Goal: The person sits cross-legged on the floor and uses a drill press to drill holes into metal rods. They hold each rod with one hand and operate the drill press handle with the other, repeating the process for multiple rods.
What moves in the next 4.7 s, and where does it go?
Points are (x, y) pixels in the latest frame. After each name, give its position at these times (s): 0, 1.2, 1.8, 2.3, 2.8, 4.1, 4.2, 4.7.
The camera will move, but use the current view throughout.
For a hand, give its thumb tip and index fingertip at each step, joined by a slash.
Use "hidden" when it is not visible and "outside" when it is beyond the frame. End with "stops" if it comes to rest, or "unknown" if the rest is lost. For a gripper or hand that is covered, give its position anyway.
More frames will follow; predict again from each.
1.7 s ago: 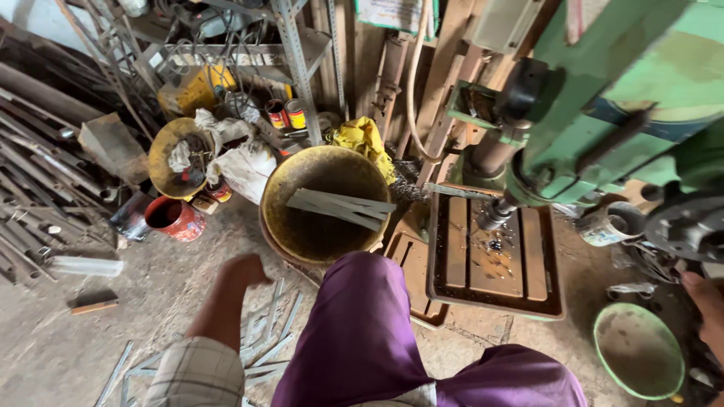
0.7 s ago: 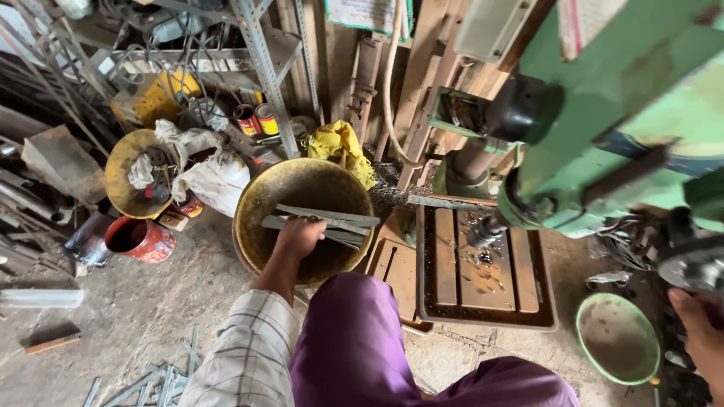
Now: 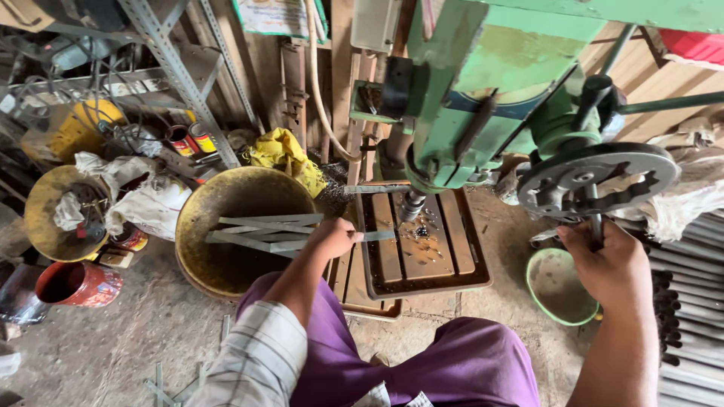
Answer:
flat grey metal strip: (334, 241) (336, 235) (337, 235) (339, 233) (339, 234) (317, 221) (322, 231) (339, 204)
drill press feed handle with black wheel: (595, 179) (588, 181) (581, 175) (575, 171) stops
left hand: (361, 235)/(354, 237) (368, 230)/(356, 233) (355, 240)/(352, 233) (355, 238)/(354, 226) (356, 238)/(355, 227) (320, 223)/(322, 224) (334, 222)/(333, 225) (337, 222)/(345, 213)
right hand: (564, 232)/(575, 241) (544, 220)/(557, 231) (559, 213)/(562, 226) (556, 208)/(560, 221) (556, 209)/(558, 214) (571, 218)/(577, 228) (568, 218)/(576, 227) (565, 218)/(571, 223)

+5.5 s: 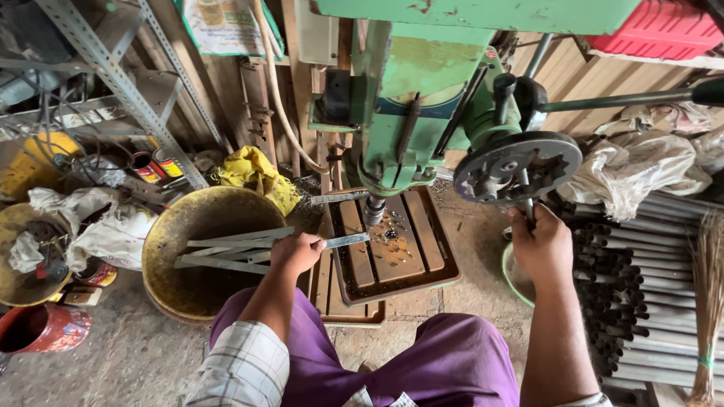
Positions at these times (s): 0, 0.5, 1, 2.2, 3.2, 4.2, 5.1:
left hand: (323, 242)/(323, 243) (322, 242)/(321, 242) (323, 241)/(321, 242) (331, 246)/(329, 235) (330, 246)/(328, 236) (317, 242)/(317, 243) (272, 263)/(268, 262)
right hand: (512, 213)/(519, 215) (510, 211)/(516, 216) (511, 211)/(516, 218) (509, 197)/(514, 206) (513, 212)/(513, 214) (522, 210)/(532, 221) (528, 215)/(535, 214)

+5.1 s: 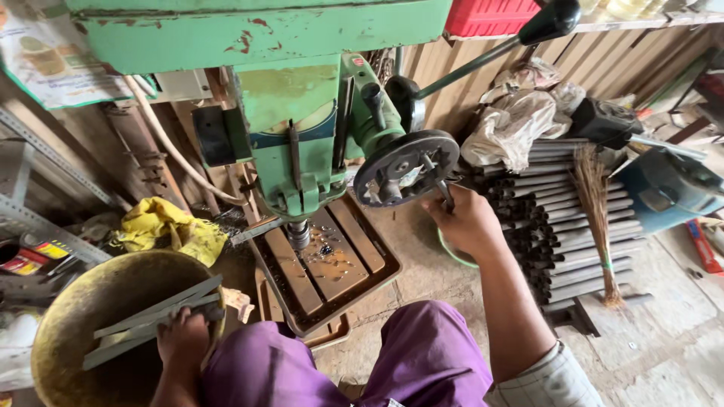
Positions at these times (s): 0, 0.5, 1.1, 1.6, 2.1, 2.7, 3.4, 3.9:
flat grey metal strip: (181, 323) (218, 305) (242, 300) (246, 294) stops
left hand: (206, 322)/(201, 322) (264, 283)/(261, 267) (260, 298)/(282, 261) (273, 285)/(284, 273) (268, 282)/(280, 270) (271, 282)/(281, 270) (265, 287)/(266, 271) (266, 284)/(267, 272)
right hand: (426, 203)/(433, 200) (418, 206)/(434, 204) (416, 207)/(431, 205) (417, 208)/(429, 206) (415, 208)/(426, 208) (411, 198)/(421, 205) (413, 191)/(422, 202) (414, 191)/(422, 202)

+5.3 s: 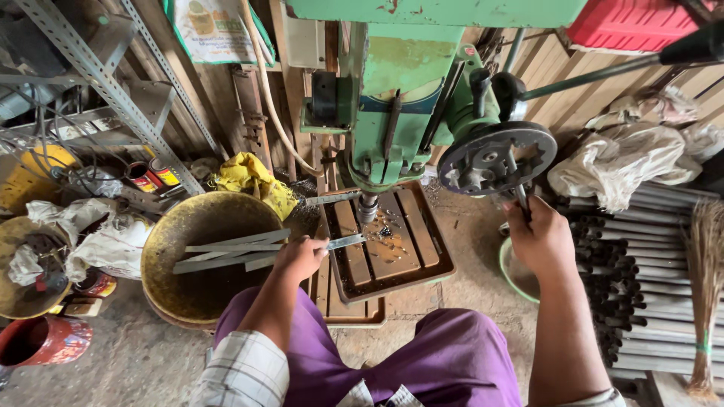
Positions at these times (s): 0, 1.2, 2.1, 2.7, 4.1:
flat grey metal strip: (305, 251) (303, 253) (292, 240) (339, 261) (284, 222)
left hand: (326, 249)/(328, 241) (324, 255)/(322, 247) (309, 232)/(307, 229) (354, 267)/(352, 261) (291, 225)/(280, 222)
right hand: (509, 206)/(516, 212) (511, 206)/(518, 208) (529, 205)/(547, 206) (528, 205)/(542, 202) (509, 205)/(523, 205)

